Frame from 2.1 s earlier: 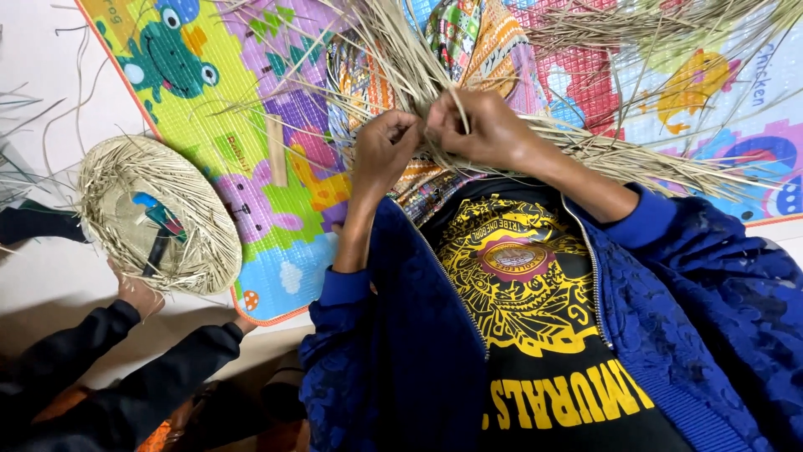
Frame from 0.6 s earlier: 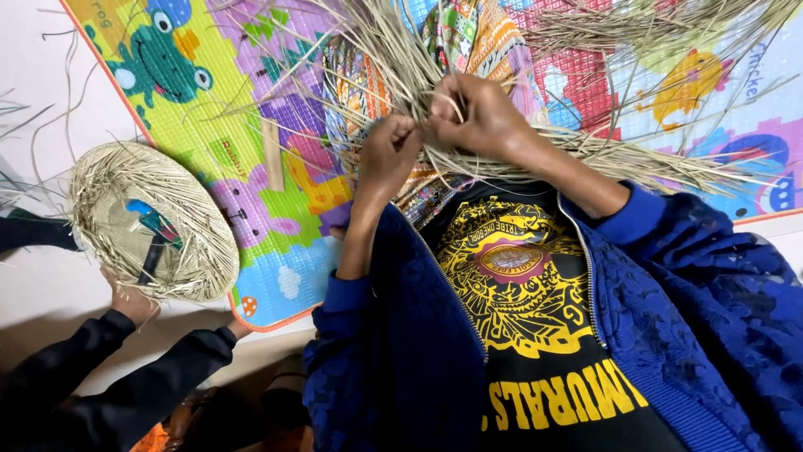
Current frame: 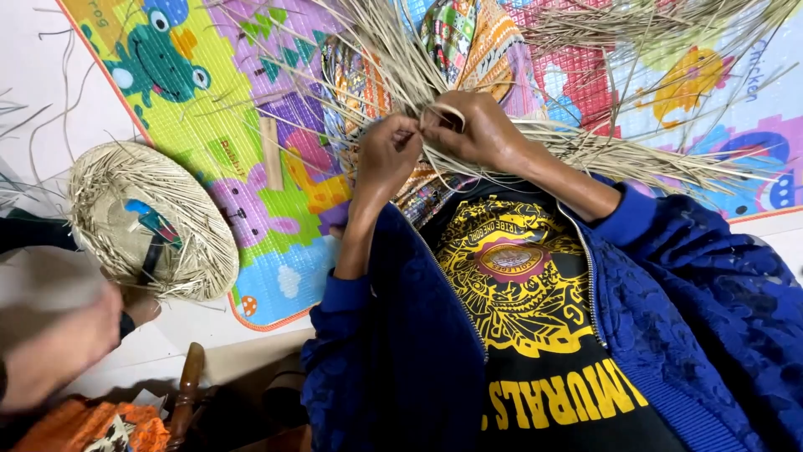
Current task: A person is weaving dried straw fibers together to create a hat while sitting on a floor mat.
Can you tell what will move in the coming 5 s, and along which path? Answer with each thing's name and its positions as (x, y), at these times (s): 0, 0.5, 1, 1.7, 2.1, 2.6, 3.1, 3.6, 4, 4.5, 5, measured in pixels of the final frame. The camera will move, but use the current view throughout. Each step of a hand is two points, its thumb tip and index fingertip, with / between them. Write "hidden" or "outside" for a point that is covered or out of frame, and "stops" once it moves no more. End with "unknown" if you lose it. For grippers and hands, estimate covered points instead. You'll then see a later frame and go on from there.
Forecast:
left hand: (417, 136)/(420, 136) (412, 131)/(411, 137) (410, 130)/(412, 143) (415, 120)/(414, 139) (425, 131)/(417, 143) (429, 127)/(425, 139) (422, 129)/(426, 140) (425, 131)/(427, 137) (438, 127)/(436, 127) (427, 127)/(428, 130) (425, 131)/(428, 129)
right hand: (431, 131)/(434, 126) (433, 148)/(434, 141) (439, 140)/(441, 138) (435, 147)/(442, 155) (428, 128)/(433, 110) (429, 148)/(439, 138) (450, 140)/(452, 128) (448, 151)/(459, 150) (438, 126)/(449, 129) (436, 133)/(438, 117) (438, 141)/(439, 127)

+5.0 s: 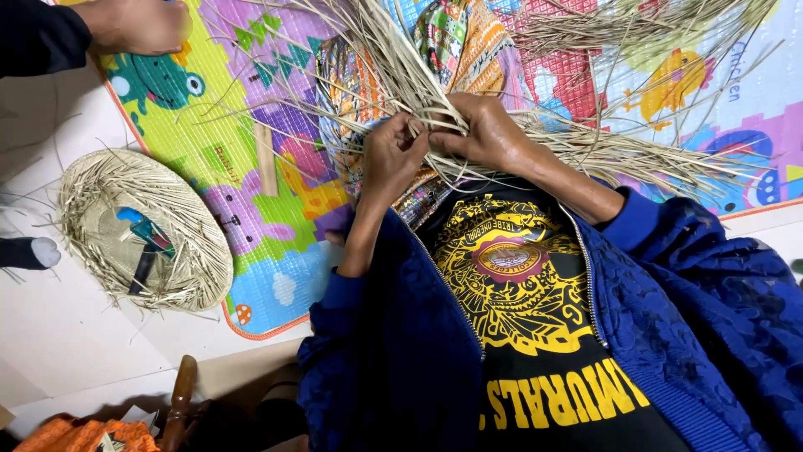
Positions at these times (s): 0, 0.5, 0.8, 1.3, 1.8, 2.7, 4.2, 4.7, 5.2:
left hand: (421, 134)/(425, 132) (422, 132)/(424, 139) (421, 128)/(428, 135) (435, 130)/(428, 137) (430, 130)/(429, 137) (430, 128)/(424, 133) (418, 106)/(417, 111) (411, 108)/(413, 119) (283, 51)/(287, 55)
right hand: (434, 143)/(436, 130) (435, 148)/(437, 138) (451, 143)/(455, 133) (450, 150)/(461, 144) (446, 152)/(450, 158) (456, 120)/(440, 93) (678, 56)/outside (445, 162)/(465, 163) (454, 162)/(472, 166)

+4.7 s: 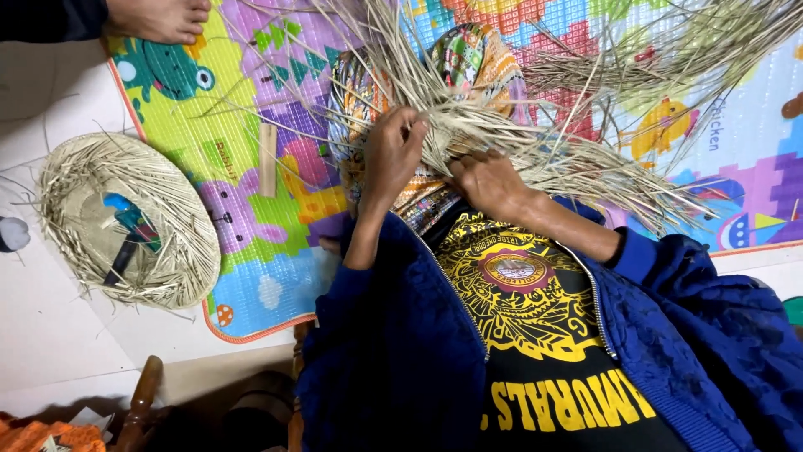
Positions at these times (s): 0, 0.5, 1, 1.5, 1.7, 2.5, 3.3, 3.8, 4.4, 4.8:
partly woven straw piece with long loose fibers: (437, 132) (432, 141) (438, 131) (441, 130) (440, 134) (436, 135) (439, 140) (443, 141) (453, 130) (451, 136)
left hand: (425, 121)/(424, 132) (311, 53)/(313, 59) (389, 110)/(376, 116) (414, 168)/(415, 176) (405, 160)/(403, 149) (409, 161)/(414, 157) (401, 152)/(393, 146) (423, 143)/(421, 146) (426, 142)/(416, 165) (423, 141)/(412, 165)
right hand: (447, 177)/(466, 180) (456, 177)/(472, 183) (456, 177)/(465, 178) (455, 175)/(467, 176) (463, 173)/(475, 178) (459, 174)/(472, 184) (458, 181)/(466, 181) (487, 181)/(486, 181) (628, 117)/(629, 122) (559, 172)/(554, 172)

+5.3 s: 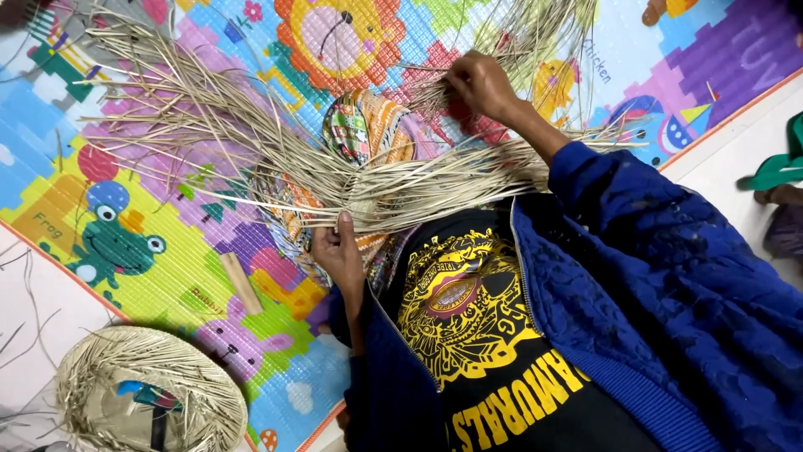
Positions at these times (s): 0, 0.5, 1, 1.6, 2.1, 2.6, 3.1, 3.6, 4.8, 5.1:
partly woven straw piece with long loose fibers: (361, 197) (358, 200) (360, 202) (357, 202) (357, 195) (360, 191) (346, 175) (342, 190) stops
single long straw strand: hidden hidden hidden hidden hidden (434, 85) (432, 140) hidden (282, 315) (213, 253)
left hand: (342, 216)/(342, 240) (339, 217)/(337, 241) (339, 218)/(337, 243) (338, 220)/(337, 244) (338, 218)/(334, 243) (339, 216)/(343, 223) (301, 242)/(271, 234) (331, 232)/(323, 213) unknown
right hand: (454, 77)/(455, 82) (454, 90)/(431, 66) (428, 81)/(424, 80) (412, 71)/(418, 80) (423, 72)/(425, 78) (354, 122)/(358, 122) (329, 202)/(327, 205) (339, 228)/(332, 222) (423, 84)/(422, 79) (364, 120)/(358, 124)

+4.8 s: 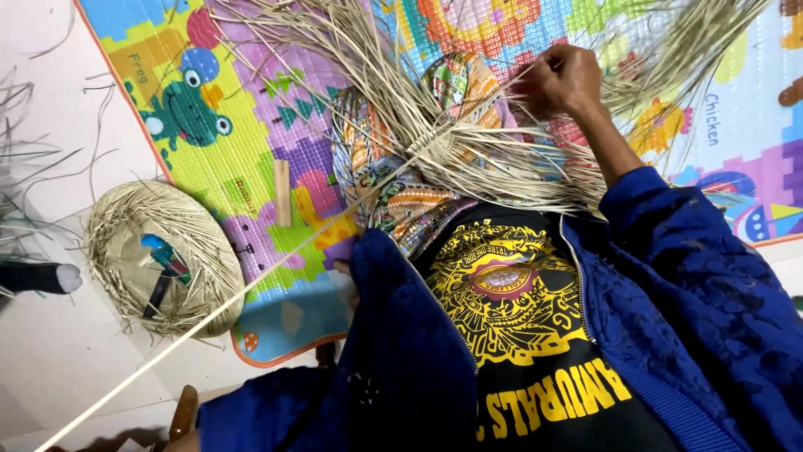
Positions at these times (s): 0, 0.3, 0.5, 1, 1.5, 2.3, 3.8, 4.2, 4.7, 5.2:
single long straw strand: (314, 236) (320, 131) (350, 131) (408, 133) (305, 331) (257, 321) (334, 199) hidden hidden hidden
right hand: (542, 67)/(542, 62) (482, 74)/(475, 76) (364, 169)/(362, 166) (491, 27)/(488, 22) (555, 27)/(560, 47) outside/(776, 354) (430, 200)/(419, 193) (484, 213)/(469, 181) unknown

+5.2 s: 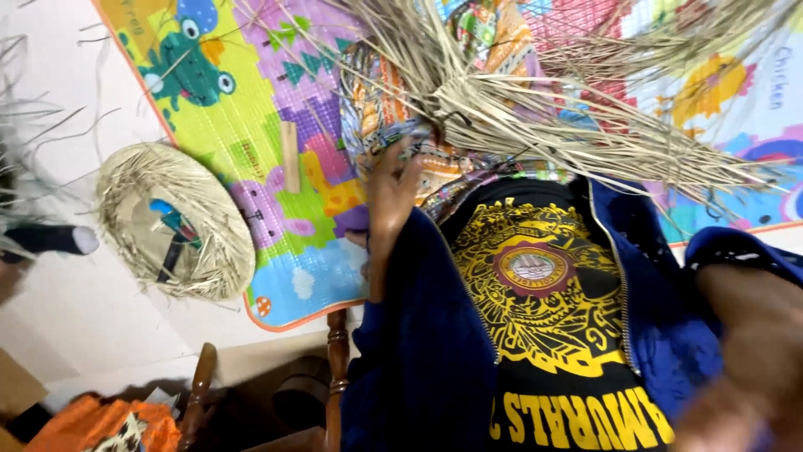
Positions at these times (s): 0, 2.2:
left hand: (420, 160)/(409, 142) (319, 175)/(321, 151)
right hand: (698, 287)/(628, 312) outside

